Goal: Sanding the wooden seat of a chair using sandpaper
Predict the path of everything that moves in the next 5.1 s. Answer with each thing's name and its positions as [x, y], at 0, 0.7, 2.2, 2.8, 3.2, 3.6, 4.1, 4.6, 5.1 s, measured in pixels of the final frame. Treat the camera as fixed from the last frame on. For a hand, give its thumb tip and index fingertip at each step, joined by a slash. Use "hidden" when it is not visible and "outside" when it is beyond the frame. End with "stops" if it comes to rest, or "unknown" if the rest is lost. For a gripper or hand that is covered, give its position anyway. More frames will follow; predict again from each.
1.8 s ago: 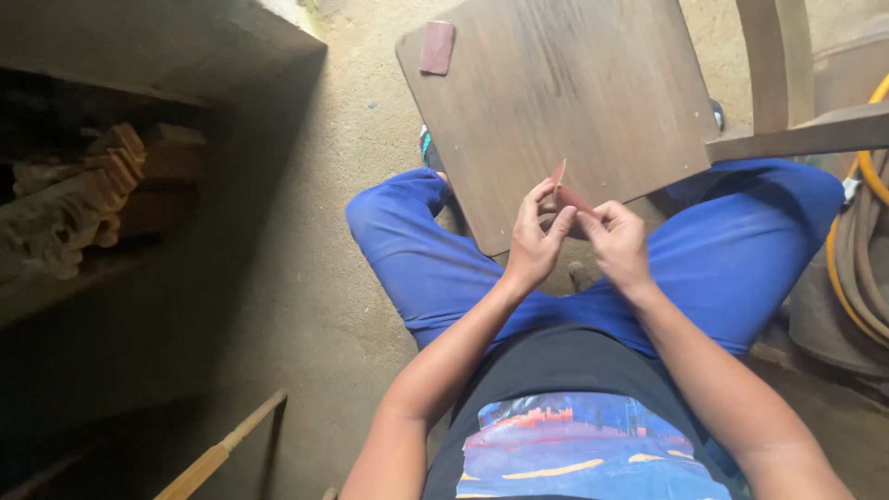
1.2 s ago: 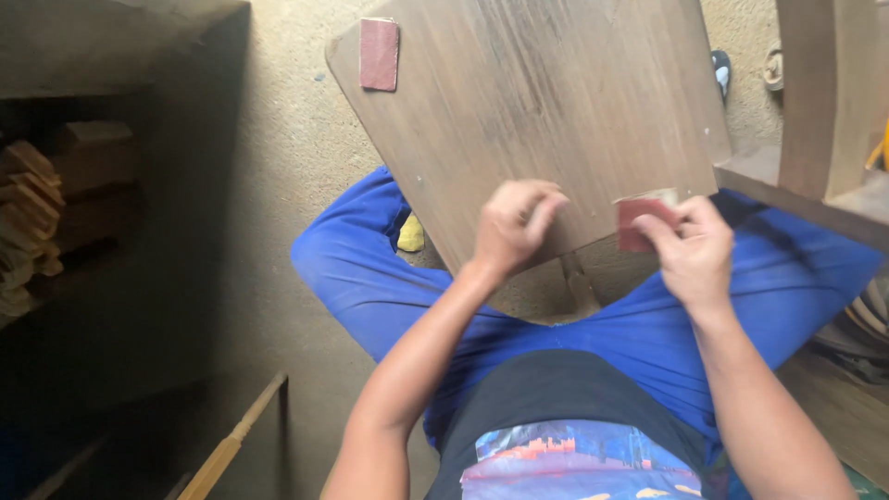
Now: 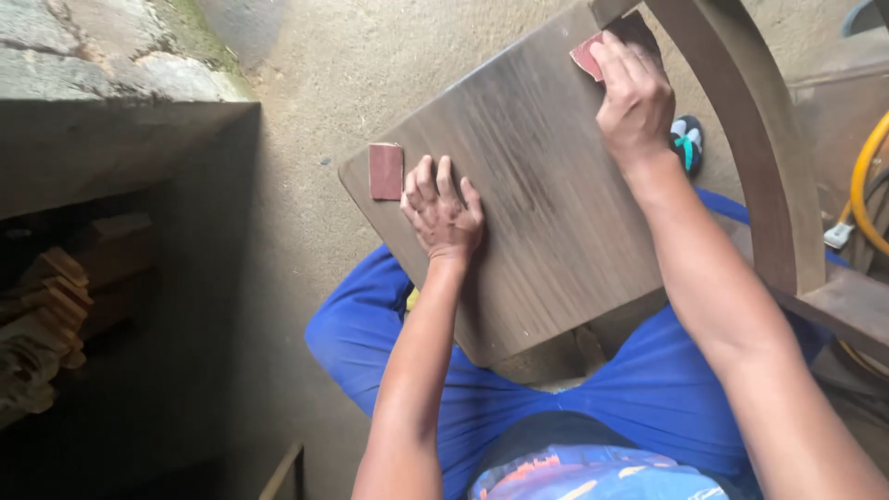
large folded red sandpaper with white backing: [592, 56] [565, 121] [546, 67] [538, 108] [623, 214] [567, 132] [560, 136] [579, 171] [573, 168]
right hand: [601, 68]/[595, 44] [579, 133]/[562, 104] [562, 82]/[545, 51] [526, 112]/[523, 91] [607, 241]/[624, 210] [565, 148]/[562, 118] [578, 164]/[552, 127] [587, 185]/[574, 160] [585, 181]/[575, 157]

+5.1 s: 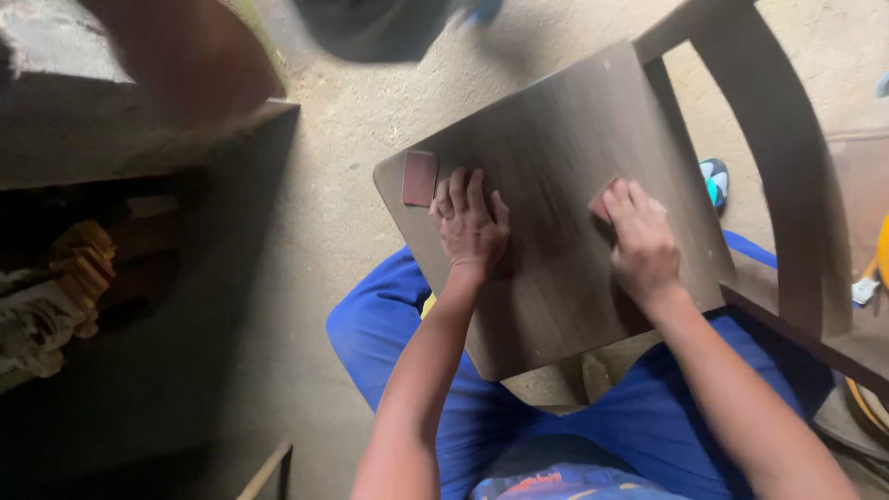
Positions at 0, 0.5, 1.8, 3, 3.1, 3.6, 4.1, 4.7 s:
large folded red sandpaper with white backing: [607, 201] [601, 203] [633, 208] [660, 167] [669, 186] [637, 91] [640, 133] [643, 108]
right hand: [617, 215]/[609, 191] [615, 207]/[602, 185] [631, 229]/[637, 195] [668, 180]/[668, 149] [685, 195]/[681, 168] [645, 97]/[647, 71] [646, 138]/[646, 114] [631, 104]/[644, 86]

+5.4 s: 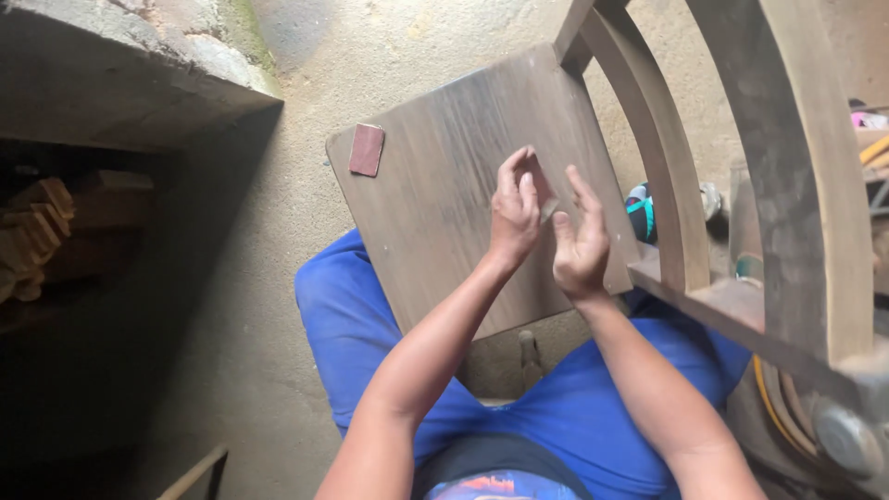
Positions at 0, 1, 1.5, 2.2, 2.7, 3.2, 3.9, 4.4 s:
large folded red sandpaper with white backing: [539, 185] [544, 80] [540, 71] [546, 84] [532, 89] [528, 97] [513, 64] [521, 100]
left hand: [526, 179]/[521, 150] [587, 82]/[588, 61] [585, 70]/[582, 52] [588, 86]/[586, 69] [569, 97]/[566, 68] [565, 108]/[568, 84] [554, 67]/[550, 38] [554, 108]/[556, 87]
right hand: [559, 211]/[575, 176] [604, 132]/[598, 131] [607, 129]/[597, 129] [603, 133]/[600, 128] [605, 144]/[602, 139] [606, 127]/[596, 131] [600, 145]/[595, 144] [602, 137]/[593, 140]

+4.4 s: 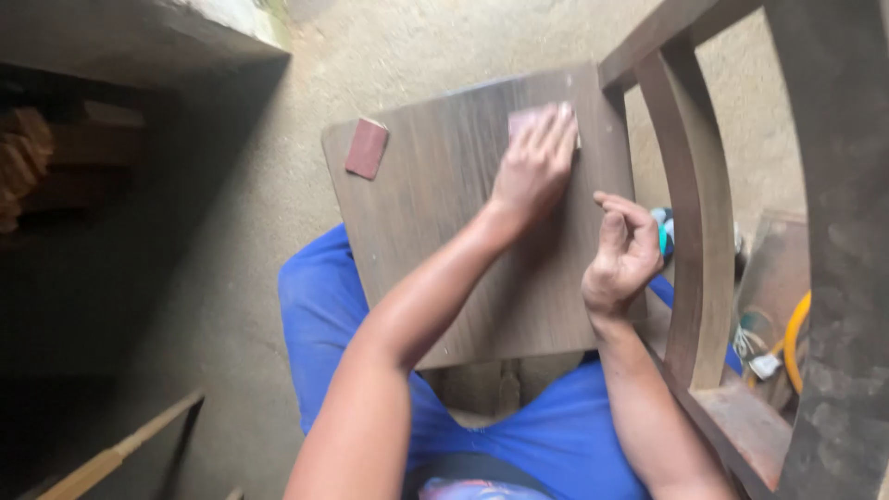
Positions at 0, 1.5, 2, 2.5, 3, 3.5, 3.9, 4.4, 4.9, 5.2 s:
large folded red sandpaper with white backing: [532, 125] [530, 232] [524, 240] [488, 193] [487, 203] [483, 154] [479, 159] [468, 106] [477, 83] [491, 131]
left hand: [567, 142]/[574, 119] [502, 237]/[502, 225] [411, 126]/[371, 104] [426, 129]/[386, 102] stops
right hand: [613, 208]/[602, 206] [515, 256]/[525, 223] [522, 263]/[530, 230] [490, 213]/[497, 181] [486, 224]/[494, 193] [485, 171]/[492, 137] [479, 175]/[489, 140] [470, 120]/[480, 83] [479, 104]/[489, 66] [492, 144]/[500, 115]

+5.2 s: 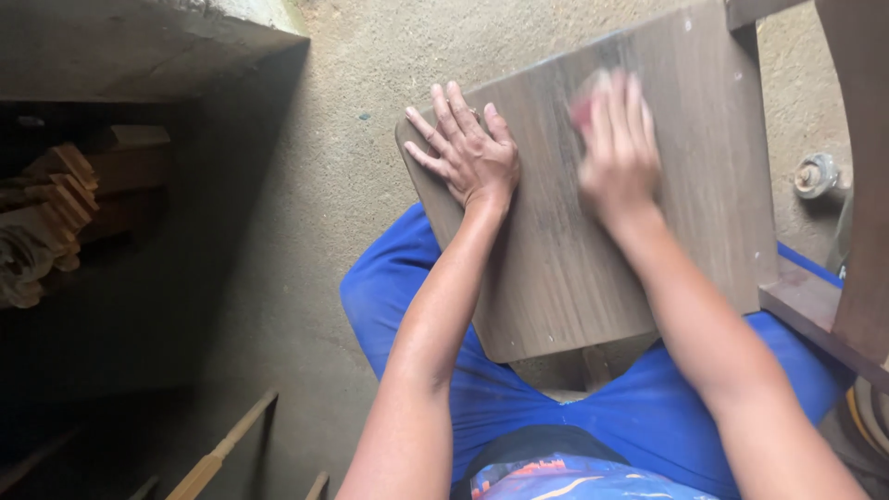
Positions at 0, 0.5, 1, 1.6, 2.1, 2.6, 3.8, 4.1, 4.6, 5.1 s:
large folded red sandpaper with white backing: [586, 106] [580, 55] [573, 53] [602, 184] [604, 198] [603, 209] [567, 41] [626, 213] [641, 248] [679, 337]
left hand: [493, 113]/[449, 86] [494, 113]/[449, 86] [491, 111]/[452, 87] [497, 118]/[452, 90] [497, 120]/[452, 90] [494, 115]/[453, 88] [483, 93]/[444, 63] [489, 105]/[451, 77] [525, 167]/[494, 131] [663, 310]/[658, 279]
right hand: [588, 122]/[599, 85] [569, 84]/[597, 30] [542, 97]/[585, 31] [585, 221]/[618, 166] [586, 232]/[619, 181] [582, 248]/[615, 199] [532, 75]/[577, 12] [600, 249]/[636, 204] [625, 264]/[647, 234] [685, 360]/[709, 310]

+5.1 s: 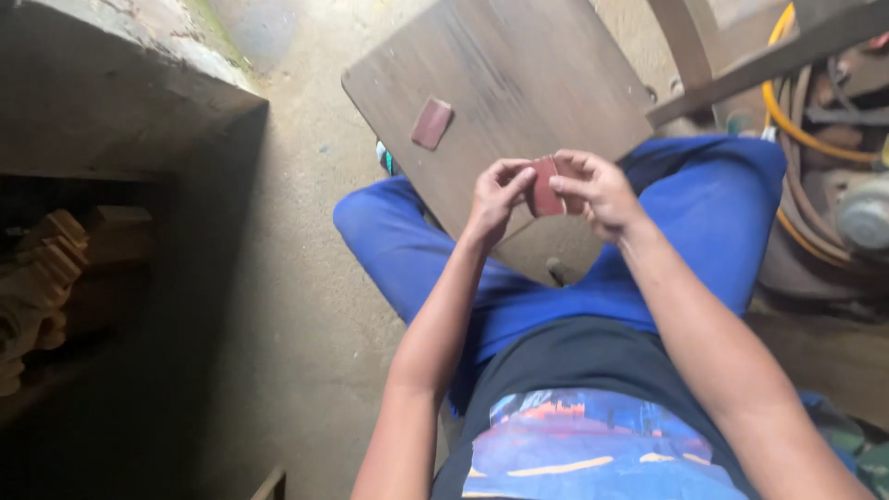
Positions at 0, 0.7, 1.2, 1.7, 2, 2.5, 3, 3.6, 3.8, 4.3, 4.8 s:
large folded red sandpaper with white backing: [550, 186] [568, 216] [550, 247] [558, 234] [542, 202] [574, 107] [513, 27] [535, 86] [500, 30] [515, 51] [532, 86]
left hand: [535, 174]/[529, 163] [536, 224]/[523, 219] [540, 237]/[543, 227] [545, 217]/[541, 234] [520, 177]/[526, 185] [480, 93]/[475, 84] [433, 58]/[420, 60] [435, 56]/[423, 62] [434, 56]/[422, 60] [436, 59]/[426, 66] [439, 59]/[427, 66]
right hand: [549, 182]/[555, 156] [580, 204]/[596, 173] [562, 219]/[577, 196] [556, 204]/[549, 202] [552, 171]/[537, 170] [573, 112]/[564, 96] [499, 35]/[487, 15] [523, 89]/[506, 77] [483, 30]/[471, 21] [507, 61]/[493, 40] [525, 96]/[509, 77]

